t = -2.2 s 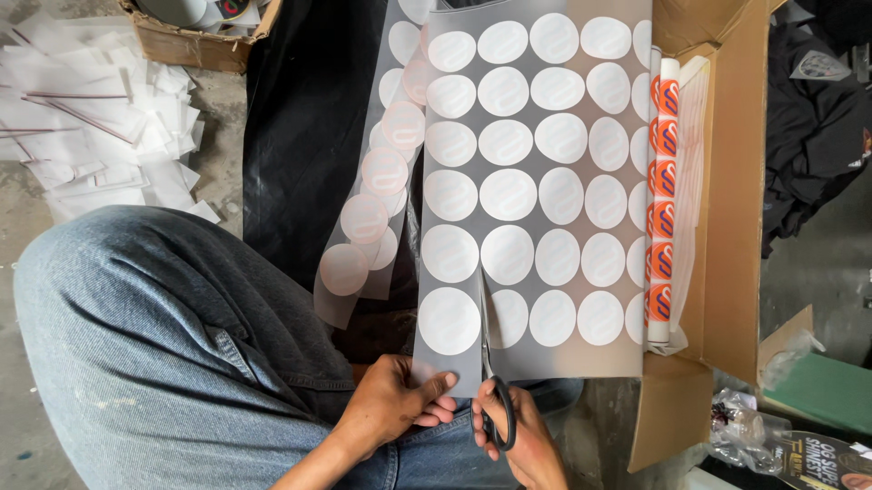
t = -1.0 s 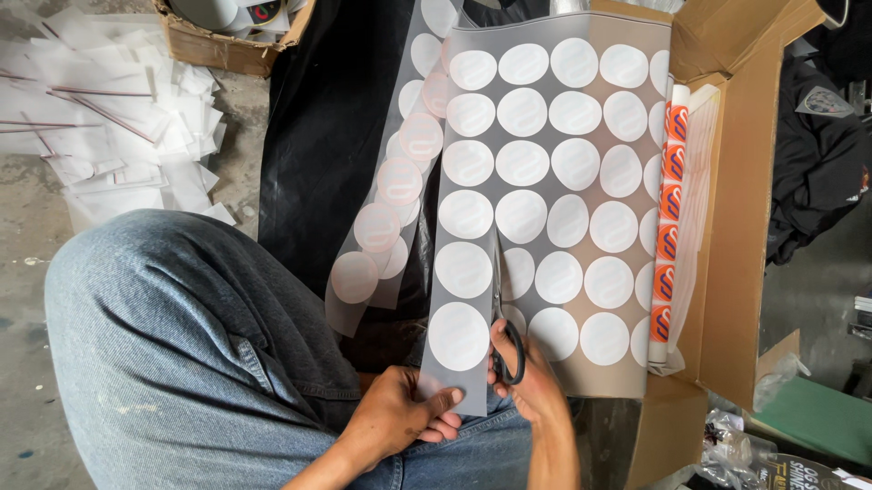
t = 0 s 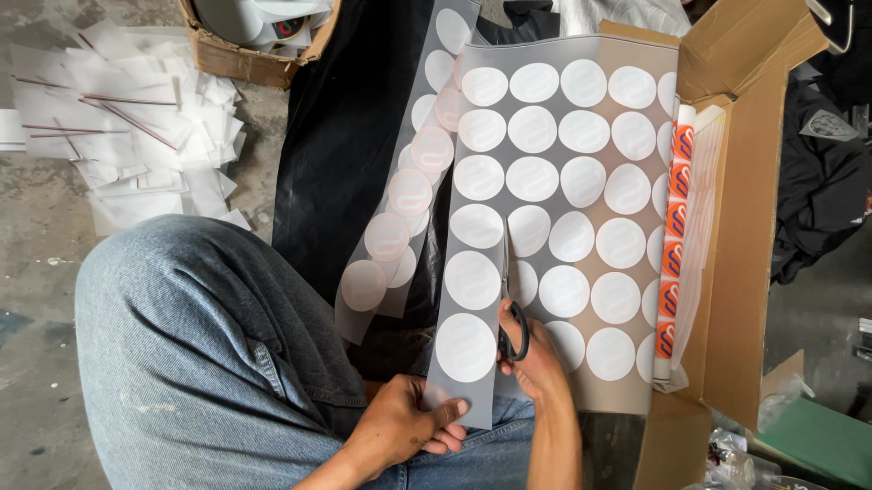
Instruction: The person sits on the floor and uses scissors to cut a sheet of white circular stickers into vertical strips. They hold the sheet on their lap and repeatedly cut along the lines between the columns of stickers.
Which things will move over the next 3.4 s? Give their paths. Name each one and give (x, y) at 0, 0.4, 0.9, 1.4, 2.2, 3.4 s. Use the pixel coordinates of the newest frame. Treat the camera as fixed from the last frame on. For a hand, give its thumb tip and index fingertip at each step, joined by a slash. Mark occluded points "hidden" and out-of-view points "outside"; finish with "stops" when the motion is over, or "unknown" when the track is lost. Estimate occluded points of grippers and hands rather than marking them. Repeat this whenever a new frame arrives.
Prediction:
black-handled scissors: (507, 294) (508, 272) (511, 253) (510, 241) (512, 207) (513, 171)
right hand: (504, 303)/(504, 345) (502, 280)/(504, 318) (504, 261)/(495, 289) (506, 250)/(500, 279) (505, 214)/(508, 251) (507, 170)/(506, 209)

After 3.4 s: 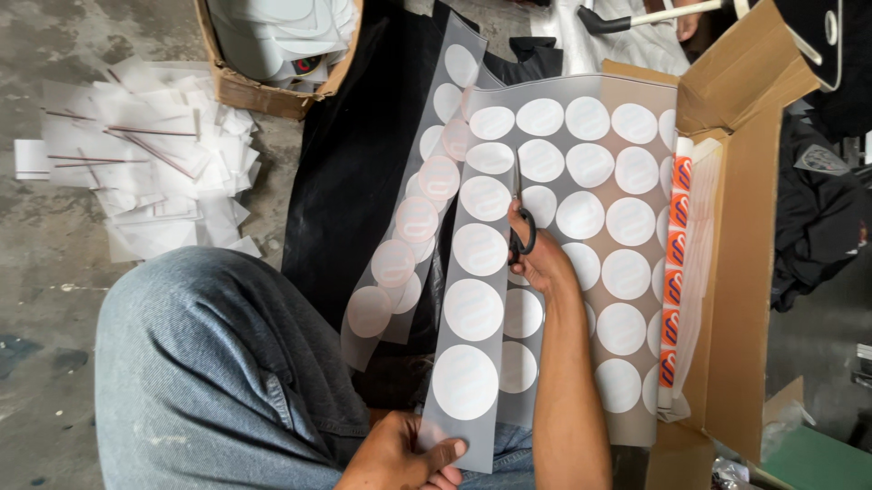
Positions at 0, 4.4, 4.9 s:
black-handled scissors: (519, 206) outside (539, 489)
translucent sheet of white round stickers: (575, 256) (610, 285) (613, 296)
strip of white round stickers: (478, 279) (396, 214) (396, 214)
left hand: (469, 451)/(460, 476) (525, 428)/(517, 427) (533, 430)/(523, 439)
right hand: (514, 204)/(512, 241) outside outside

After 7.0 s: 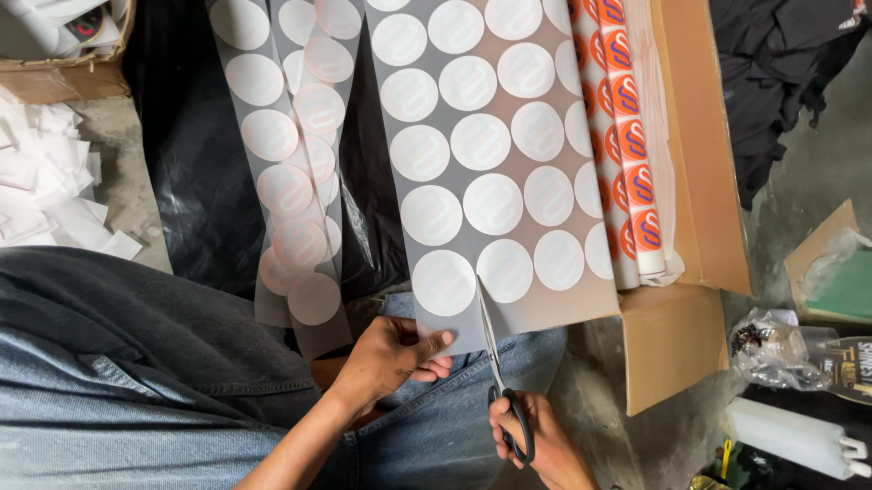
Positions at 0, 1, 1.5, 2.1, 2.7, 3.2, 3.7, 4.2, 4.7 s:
black-handled scissors: (497, 377) (492, 314) (484, 292) (472, 255) (467, 234) (460, 212) (451, 180) (448, 157) (441, 121)
translucent sheet of white round stickers: (490, 152) (468, 128) stops
left hand: (454, 341)/(451, 358) (447, 344)/(446, 361) (443, 343)/(446, 360) (440, 341)/(441, 359) (436, 341)/(435, 362) (436, 342)/(436, 362) (435, 344)/(435, 361) (432, 345)/(432, 366) (427, 347)/(425, 369)
right hand: (489, 410)/(498, 434) (485, 340)/(495, 367) (482, 307)/(485, 346) (466, 268)/(477, 301) (461, 247)/(470, 281) (453, 224)/(472, 260) (443, 190)/(460, 227) (438, 165)/(456, 200) (434, 128)/(452, 175)

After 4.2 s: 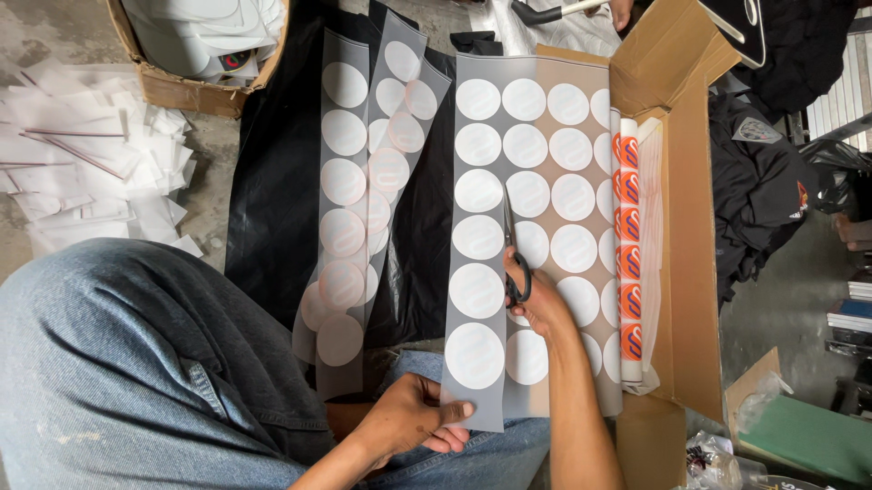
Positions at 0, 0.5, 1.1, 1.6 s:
black-handled scissors: (512, 248) (514, 218) (511, 202) (511, 183)
right hand: (505, 252)/(508, 284) (508, 223)/(509, 262) (507, 204)/(507, 243) (509, 184)/(508, 224)

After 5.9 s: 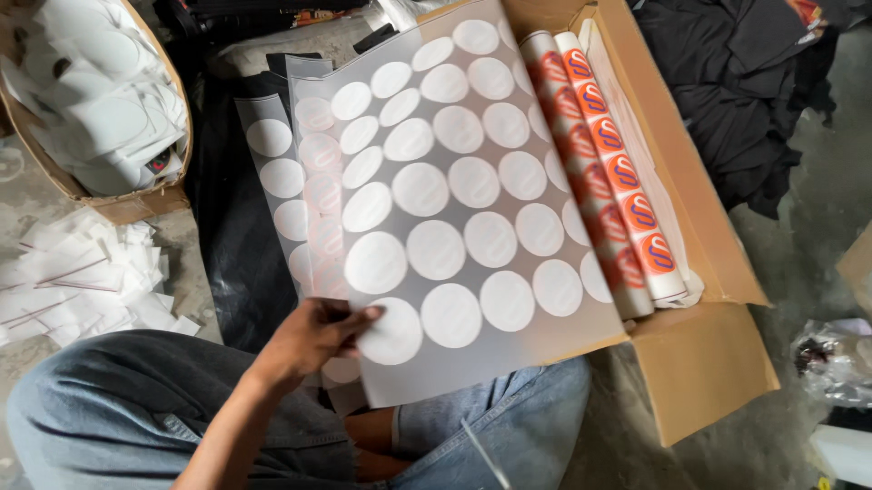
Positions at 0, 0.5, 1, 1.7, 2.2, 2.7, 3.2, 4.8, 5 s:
black-handled scissors: hidden hidden (446, 458) (551, 467) (511, 402) (535, 432) hidden (477, 484) (476, 480)
translucent sheet of white round stickers: (466, 211) (467, 208) (443, 217) (437, 221) (453, 214) (438, 214) (447, 218) stops
left hand: (383, 317)/(376, 335) (396, 372)/(398, 380) (381, 406)/(380, 422) (378, 413)/(379, 431) (387, 372)/(397, 372) (376, 366)/(375, 400) (386, 376)/(392, 387) (394, 405)/(396, 424) (395, 405)/(395, 423)

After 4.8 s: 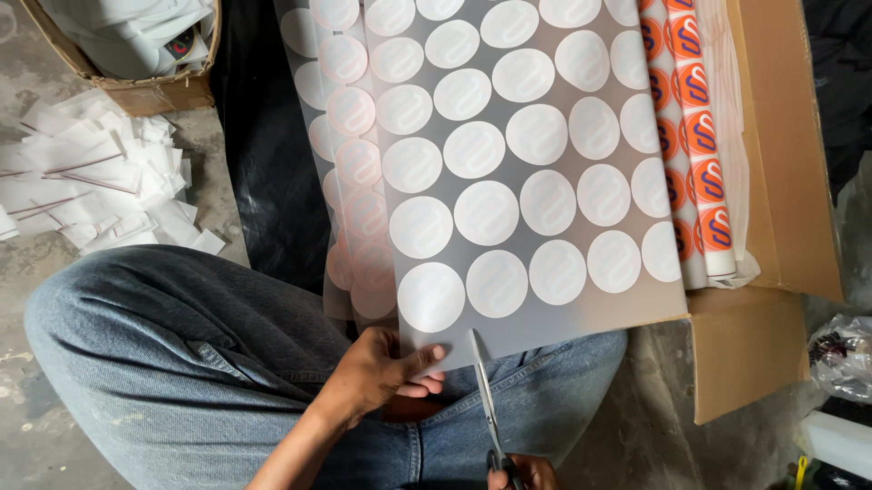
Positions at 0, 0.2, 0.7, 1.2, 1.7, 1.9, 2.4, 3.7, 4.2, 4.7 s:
black-handled scissors: (492, 426) (493, 423) (496, 413) (499, 401) (498, 386) (495, 376) (487, 350) (470, 284) (461, 256) (449, 233)
translucent sheet of white round stickers: (525, 161) (524, 161) (523, 161) (522, 158) (517, 156) (515, 153) (506, 151) (478, 143) (468, 142) (468, 140)
left hand: (446, 356)/(444, 373) (446, 355)/(442, 372) (450, 358)/(445, 375) (452, 360)/(446, 377) (450, 359)/(444, 377) (449, 360)/(444, 377) (445, 360)/(440, 380) (431, 360)/(433, 377) (426, 361)/(428, 377) (426, 360)/(426, 377)

